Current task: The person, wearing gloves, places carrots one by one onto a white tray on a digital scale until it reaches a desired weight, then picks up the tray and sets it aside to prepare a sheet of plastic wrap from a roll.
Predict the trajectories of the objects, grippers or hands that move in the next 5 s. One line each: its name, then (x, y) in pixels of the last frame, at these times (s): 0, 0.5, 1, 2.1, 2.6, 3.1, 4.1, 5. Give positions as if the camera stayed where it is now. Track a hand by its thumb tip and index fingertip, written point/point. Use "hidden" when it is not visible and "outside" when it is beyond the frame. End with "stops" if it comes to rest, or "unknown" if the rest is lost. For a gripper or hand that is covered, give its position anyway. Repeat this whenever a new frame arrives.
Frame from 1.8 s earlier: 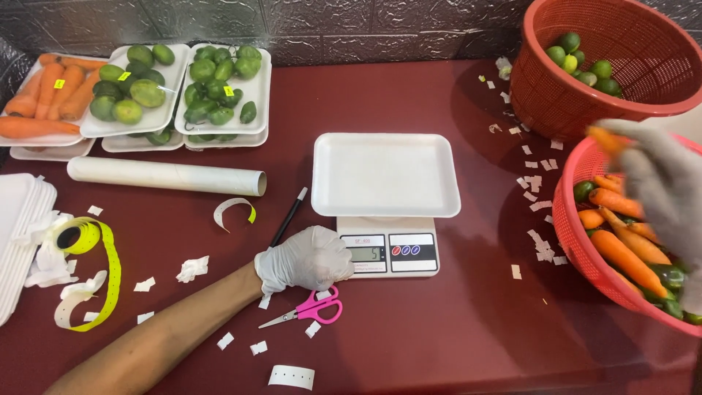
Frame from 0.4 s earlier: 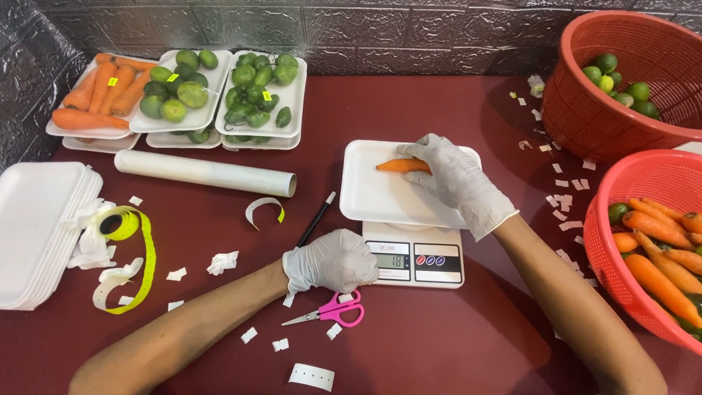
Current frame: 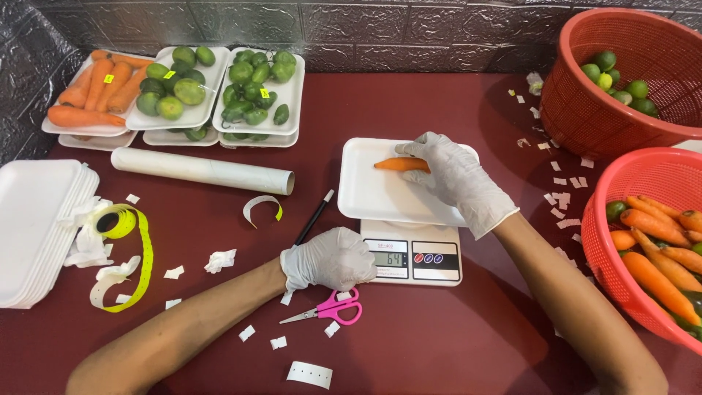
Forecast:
bright orange carrot: (404, 165) (406, 164) (418, 152) stops
stubby dark orange carrot: (684, 259) (684, 259) (684, 259) (697, 261) outside (671, 188) (401, 182) (408, 162)
left hand: (361, 272)/(354, 273) (365, 272)/(353, 273) (364, 270)/(355, 273) (350, 259)/(345, 269) (350, 258)/(345, 268) (352, 258)/(349, 265) (371, 263)/(357, 265) (371, 262)/(358, 263)
right hand: (407, 179)/(403, 153) (413, 175)/(408, 145) (443, 188)/(443, 158) (700, 279)/(698, 249) (699, 267)/outside (660, 205)/(680, 185) (419, 188)/(418, 179) (406, 177)/(403, 152)

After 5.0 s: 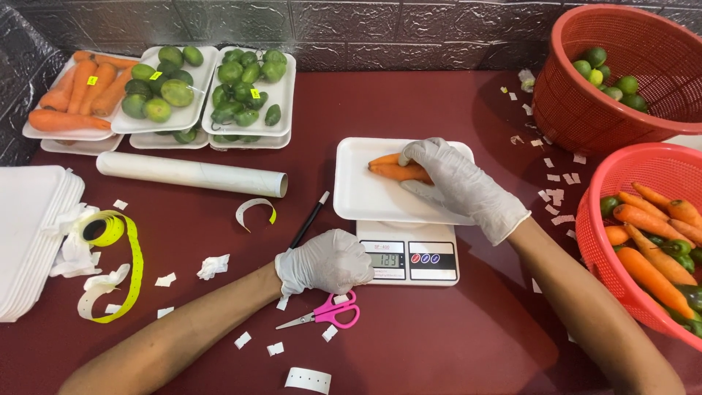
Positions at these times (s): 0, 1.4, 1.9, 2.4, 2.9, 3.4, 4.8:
slim reddish carrot: (647, 222) (647, 222) (636, 219) (634, 220) (646, 196) (449, 184) (402, 174)
left hand: (364, 273)/(351, 276) (356, 272)/(347, 275) (345, 268)/(338, 279) (340, 270)/(336, 279) (343, 265)/(340, 274) (349, 277)/(339, 282) (344, 274)/(341, 278)
right hand: (398, 187)/(394, 162) (457, 206)/(461, 176) (634, 218)/(628, 200) (630, 231)/(638, 213) (657, 212)/(647, 188) (442, 199)/(439, 178) (489, 157)/(484, 139)

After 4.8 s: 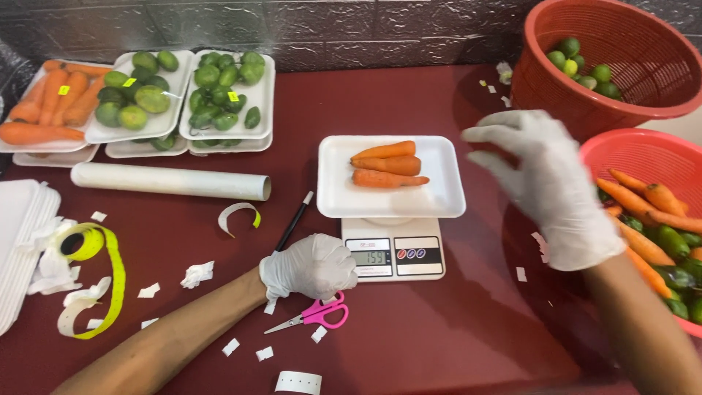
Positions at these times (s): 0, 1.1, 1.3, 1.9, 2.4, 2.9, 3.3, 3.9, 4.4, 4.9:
large brownish carrot: (642, 242) (644, 222) (638, 196) (486, 173) (381, 186) (382, 193) (381, 194) (386, 186) stops
left hand: (335, 278)/(332, 282) (334, 274)/(329, 275) (339, 270)/(334, 274) (338, 268)/(334, 275) (355, 272)/(340, 276) (353, 272)/(340, 276) (354, 271)/(339, 275) (332, 272)/(329, 272) (332, 261)/(328, 269) (341, 256)/(327, 266)
right hand: (472, 154)/(467, 136) (647, 232)/(655, 214) (639, 205)/(648, 189) (483, 190)/(482, 157) (390, 198)/(384, 173) (384, 203)/(380, 183) (399, 193)/(395, 174) (511, 170)/(504, 153) (664, 202)/(665, 189) (653, 206)/(649, 175)

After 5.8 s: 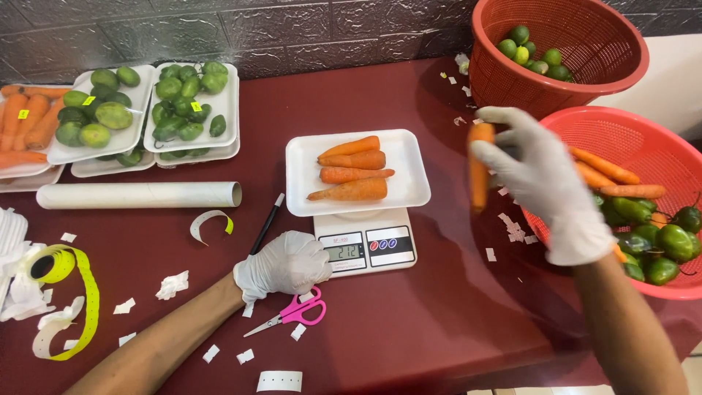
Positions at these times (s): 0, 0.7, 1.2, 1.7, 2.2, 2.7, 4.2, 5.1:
thick orange carrot: (479, 165) (553, 194) (588, 209) stops
tapered orange carrot: hidden hidden (577, 173) (534, 135) (430, 163) (402, 163) stops
right hand: (476, 148)/(475, 118) (578, 175)/(554, 164) (569, 183)/(576, 172) (534, 119)/(522, 118) (422, 147)/(425, 130) (399, 150)/(401, 138) (585, 143)/(585, 136) (550, 200)/(538, 188)

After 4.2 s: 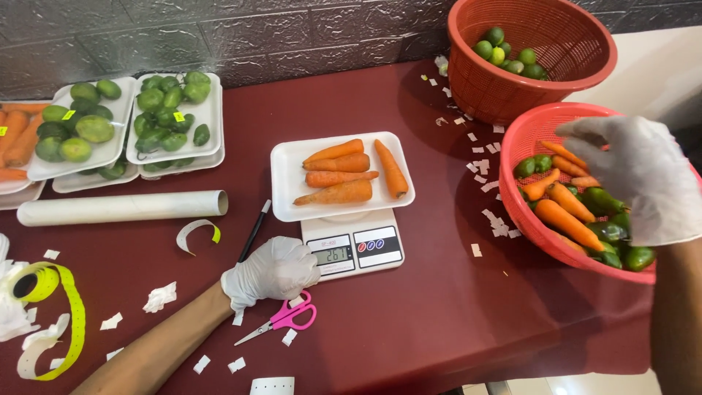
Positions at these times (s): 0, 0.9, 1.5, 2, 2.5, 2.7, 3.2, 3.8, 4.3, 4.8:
large brownish carrot: (337, 193) (337, 193) (337, 193) (337, 193) (337, 193) (337, 193) (317, 196) (342, 192) stops
small orange carrot: (540, 187) (545, 189) (568, 127) (345, 159) (287, 180) stops
left hand: (295, 273)/(294, 281) (294, 269)/(292, 280) (296, 269)/(293, 278) (307, 268)/(302, 276) (319, 271)/(308, 276) stops
right hand: (564, 141)/(564, 134) (535, 197)/(523, 186) (601, 99)/(572, 120) (346, 195)/(354, 171) (293, 209)/(286, 190) (286, 212)/(279, 185) (345, 208)/(335, 184) (313, 213)/(301, 192) (300, 206)/(292, 185) (293, 196)/(281, 178)

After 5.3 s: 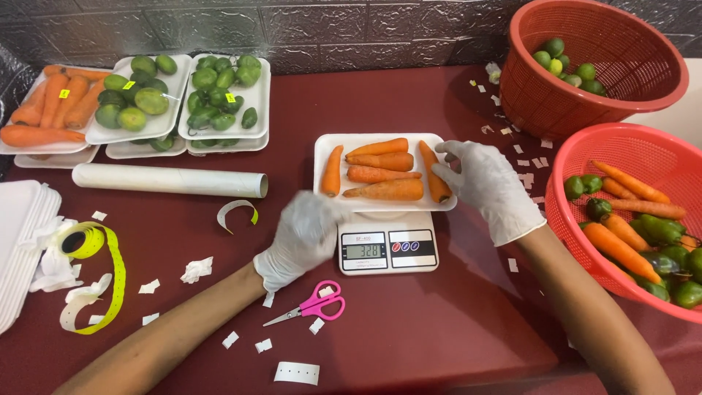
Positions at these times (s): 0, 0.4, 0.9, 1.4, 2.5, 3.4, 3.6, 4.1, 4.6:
white foam tray: (385, 172) (385, 172) (385, 172) (385, 172) (385, 172) (375, 169) (376, 167) (347, 175) (312, 192)
bright orange carrot: (380, 147) (380, 147) (380, 147) (380, 147) (380, 147) (380, 147) (380, 147) (349, 151) (307, 164)
stubby dark orange carrot: (383, 161) (383, 161) (383, 161) (383, 161) (383, 161) (383, 161) (383, 161) (353, 165) (309, 179)
slim reddish carrot: (381, 174) (381, 174) (381, 174) (381, 174) (381, 174) (381, 174) (381, 174) (351, 181) (305, 196)
large brownish carrot: (387, 190) (387, 190) (387, 190) (387, 190) (387, 190) (387, 190) (387, 190) (374, 201) (312, 213)
tapered orange carrot: (433, 172) (437, 174) (430, 175) (429, 175) (426, 172) (426, 172) (426, 172) (399, 176) (358, 190)
small orange carrot: (332, 171) (336, 173) (340, 173) (337, 172) (333, 170) (333, 170) (333, 170) (298, 179) (252, 197)
left hand: (332, 219)/(347, 219) (332, 190)/(329, 169) (334, 195)/(338, 168) (331, 194)/(335, 168) (325, 188)/(332, 178) (304, 156)/(320, 172) (313, 150)/(324, 157) (275, 158)/(302, 168) (240, 185)/(264, 188)
right hand: (437, 170)/(437, 152) (430, 171)/(434, 152) (425, 171)/(428, 157) (434, 158)/(433, 150) (444, 174)/(441, 165) (440, 181)/(436, 167) (438, 182)/(436, 166) (414, 188)/(411, 169) (399, 196)/(390, 179)

